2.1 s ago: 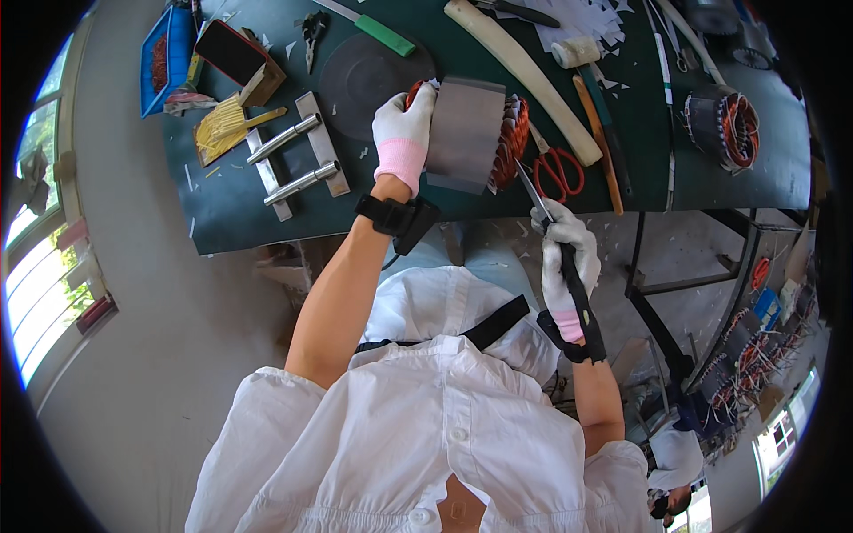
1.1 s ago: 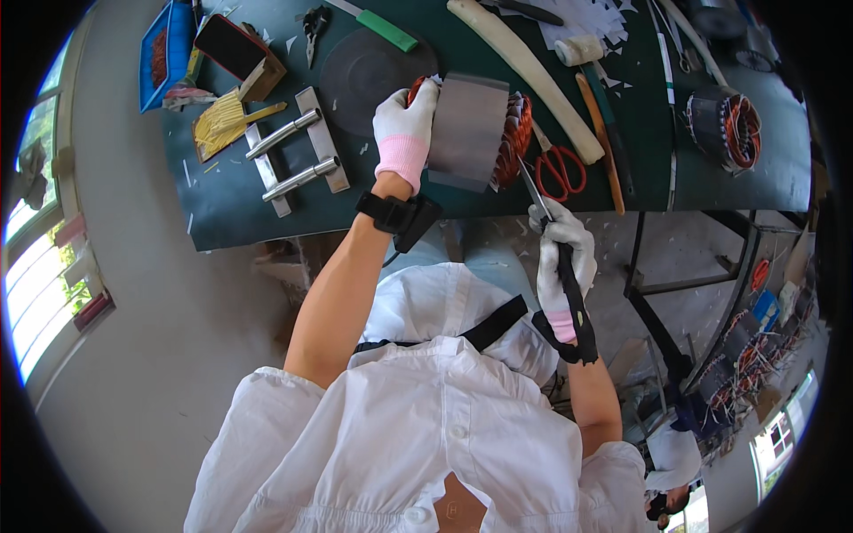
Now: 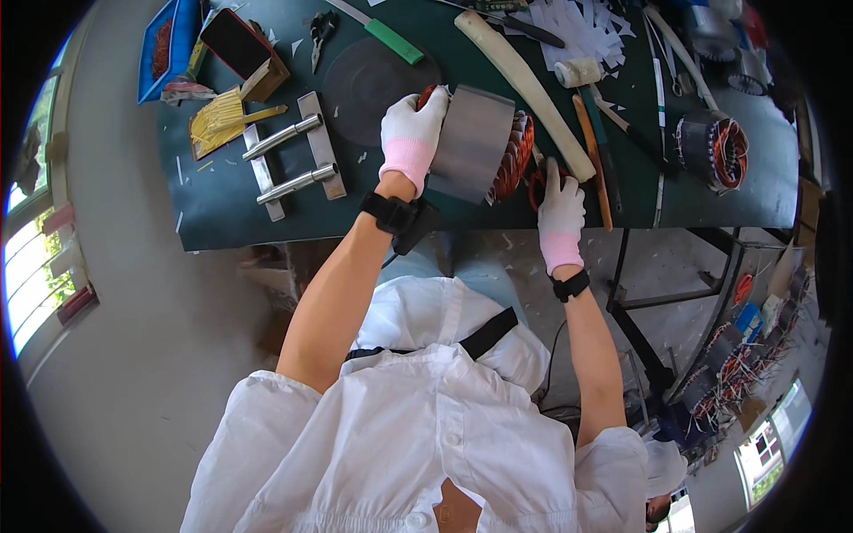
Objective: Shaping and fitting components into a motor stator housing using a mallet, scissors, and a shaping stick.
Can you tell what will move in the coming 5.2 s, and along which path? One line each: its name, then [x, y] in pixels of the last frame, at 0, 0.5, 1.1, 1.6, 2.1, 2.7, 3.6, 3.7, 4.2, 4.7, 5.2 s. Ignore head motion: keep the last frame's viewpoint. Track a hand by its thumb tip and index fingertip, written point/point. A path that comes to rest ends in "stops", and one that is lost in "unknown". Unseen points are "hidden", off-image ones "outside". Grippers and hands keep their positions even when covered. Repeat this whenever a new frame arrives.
steel motor stator with copper windings: [472, 144] [469, 146] [469, 151] [468, 153] [467, 154] [469, 154] [460, 173] stops
red-handled scissors: [541, 171] [531, 226] [526, 231] [530, 239] [526, 239] [525, 236] [518, 245] [515, 245] [504, 249] [509, 246] [535, 250]
left hand: [437, 91]/[432, 110] [436, 95]/[431, 115] [433, 105]/[429, 125] [432, 109]/[427, 131] [430, 111]/[426, 131] [432, 112]/[428, 133] [432, 121]/[421, 134] [432, 120]/[421, 135] [429, 121]/[420, 137] [430, 129]/[423, 122] [474, 195]/[499, 187]
right hand: [545, 200]/[554, 163] [551, 208]/[511, 220] [535, 209]/[508, 231] [545, 216]/[508, 241] [538, 221]/[504, 246] [539, 216]/[504, 238] [532, 230]/[494, 249] [528, 229]/[489, 249] [518, 232]/[482, 251] [514, 236]/[489, 252] [551, 233]/[514, 248]

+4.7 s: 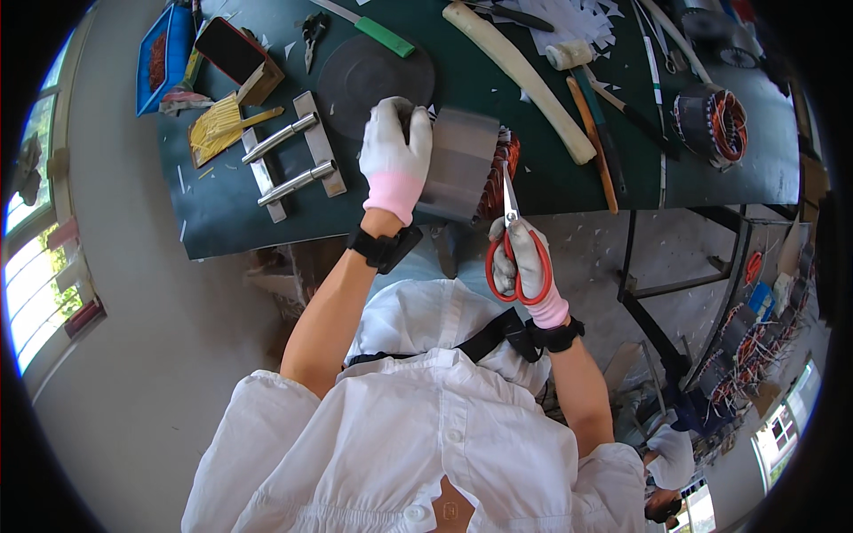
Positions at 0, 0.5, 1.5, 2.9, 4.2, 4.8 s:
steel motor stator with copper windings: [457, 164] [454, 163] [457, 160] [456, 199] [452, 214] [465, 142]
red-handled scissors: [514, 233] [541, 235] [533, 218] [520, 242] [537, 210] [540, 226]
left hand: [428, 118]/[420, 112] [476, 182]/[500, 172] [468, 193]/[489, 170] [415, 184]/[419, 189] [420, 176]/[427, 194] [432, 102]/[429, 121]
right hand: [519, 222]/[495, 240] [557, 217]/[519, 235] [543, 189]/[513, 225] [527, 216]/[500, 249] [510, 201]/[514, 198] [548, 215]/[519, 227]

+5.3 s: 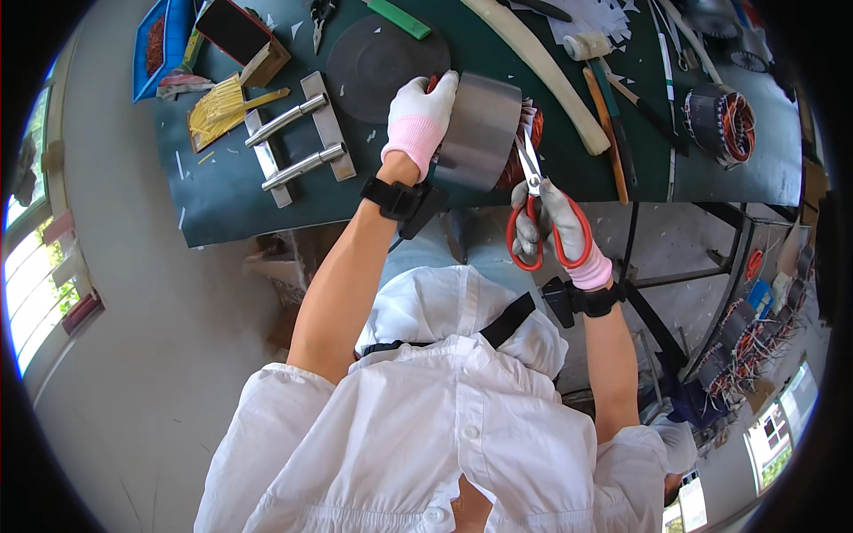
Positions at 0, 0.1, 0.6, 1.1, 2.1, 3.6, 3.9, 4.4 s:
steel motor stator with copper windings: [478, 131] [480, 130] [476, 138] [475, 135] [473, 148] [466, 171] stops
red-handled scissors: [540, 201] [541, 200] [537, 197] [536, 201] [536, 216] [534, 237] stops
left hand: [448, 76]/[439, 96] [454, 74]/[445, 95] [443, 87]/[440, 107] [442, 84]/[439, 106] [437, 105]/[432, 124] [430, 127]/[428, 136] [429, 128]/[426, 136] [428, 135]/[427, 140]
right hand: [549, 178]/[517, 208] [553, 175]/[521, 205] [540, 181]/[515, 207] [533, 183]/[519, 214] [544, 189]/[517, 224] [540, 211]/[518, 246] [541, 216]/[519, 251] [545, 217]/[516, 249]

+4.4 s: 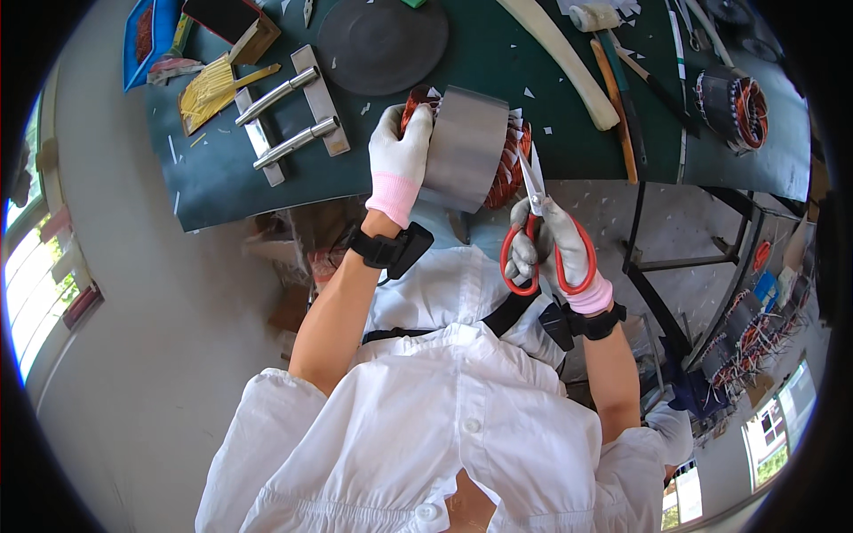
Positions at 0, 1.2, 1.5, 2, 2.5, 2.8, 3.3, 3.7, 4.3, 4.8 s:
steel motor stator with copper windings: [465, 148] [470, 105] [472, 108] [469, 108] [470, 114] [466, 122] [464, 133] [461, 144] [457, 141] [456, 149]
red-handled scissors: [541, 220] [573, 120] [544, 198] [536, 181] [542, 182] [531, 186] [531, 196] [552, 186] [533, 212] [536, 208]
left hand: [423, 106]/[423, 112] [427, 78]/[429, 87] [437, 51]/[420, 67] [436, 52]/[430, 73] [427, 66]/[430, 84] [421, 80]/[425, 96] [413, 99]/[419, 106] [461, 154]/[457, 117] [475, 174]/[490, 168] [417, 108]/[418, 121]
right hand: [550, 193]/[518, 227] [549, 119]/[553, 105] [563, 179]/[518, 194] [541, 166]/[514, 193] [549, 156]/[515, 189] [547, 160]/[513, 192] [540, 167]/[513, 204] [563, 164]/[530, 186] [546, 185]/[510, 221] [546, 182]/[513, 217]

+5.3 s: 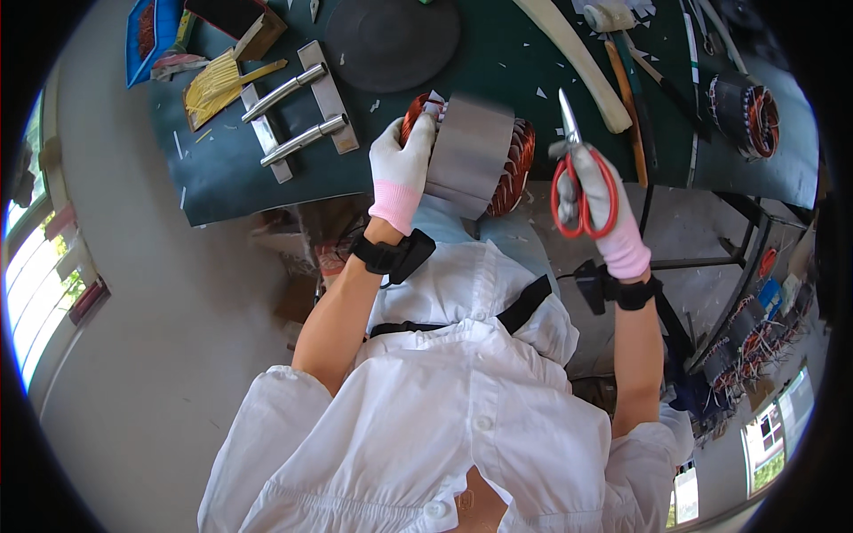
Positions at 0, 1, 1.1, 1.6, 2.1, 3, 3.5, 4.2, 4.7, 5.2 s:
steel motor stator with copper windings: [469, 156] [475, 163] [472, 161] [418, 50] [434, 36] [432, 49] [439, 52] [409, 55] [427, 37] [418, 26]
red-handled scissors: [577, 160] [583, 29] stops
long cream shaping stick: [572, 47] [572, 47] [572, 47] [572, 47] [555, 32] [601, 25] outside hidden hidden outside
left hand: [424, 113]/[432, 124] [429, 119]/[434, 128] [438, 126]/[442, 142] [440, 92]/[423, 82] [415, 58]/[375, 32] [494, 27]/[435, 17] [502, 58]/[497, 43] [476, 69]/[448, 72] [490, 50]/[455, 53] [474, 69]/[441, 59]
right hand: [573, 146]/[559, 157] [521, 171]/[510, 157] [516, 162]/[504, 153] [479, 96]/[481, 88] [586, 103]/[609, 67] [586, 94]/[597, 69] outside unknown

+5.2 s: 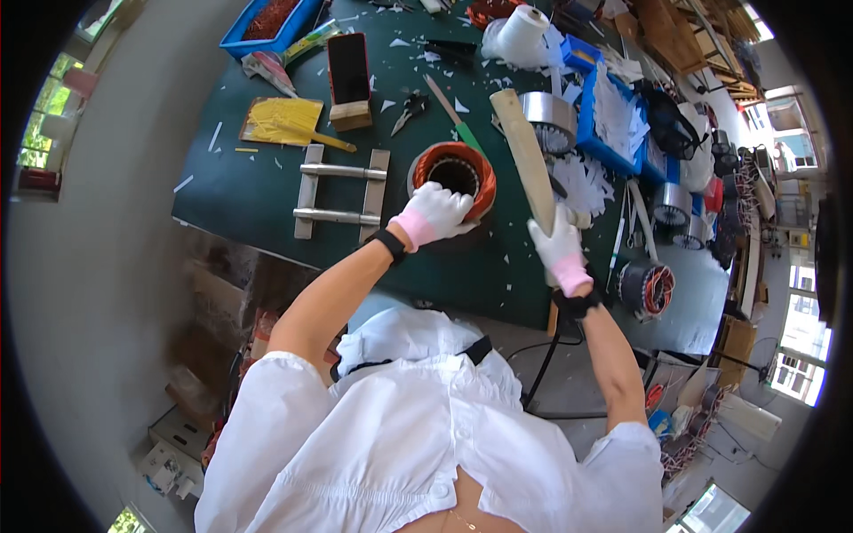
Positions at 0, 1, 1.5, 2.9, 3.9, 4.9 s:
steel motor stator with copper windings: [452, 183] [473, 192] [467, 198] [454, 201] stops
long cream shaping stick: [536, 181] [636, 202] [528, 204] [534, 234] [506, 219] [506, 219]
white-headed mallet with green handle: [584, 236] [584, 236] [584, 236] [584, 236] [499, 207] [644, 137]
left hand: [471, 226]/[455, 211] [503, 230]/[483, 215] [485, 247]/[468, 230] [465, 249]/[460, 225] [415, 191]/[413, 170] [413, 190]/[408, 171]
right hand: [552, 213]/[573, 201] [570, 235]/[581, 226] [536, 244]/[554, 233] [526, 264]/[544, 260] [548, 255]/[546, 260] [592, 196]/[590, 204]

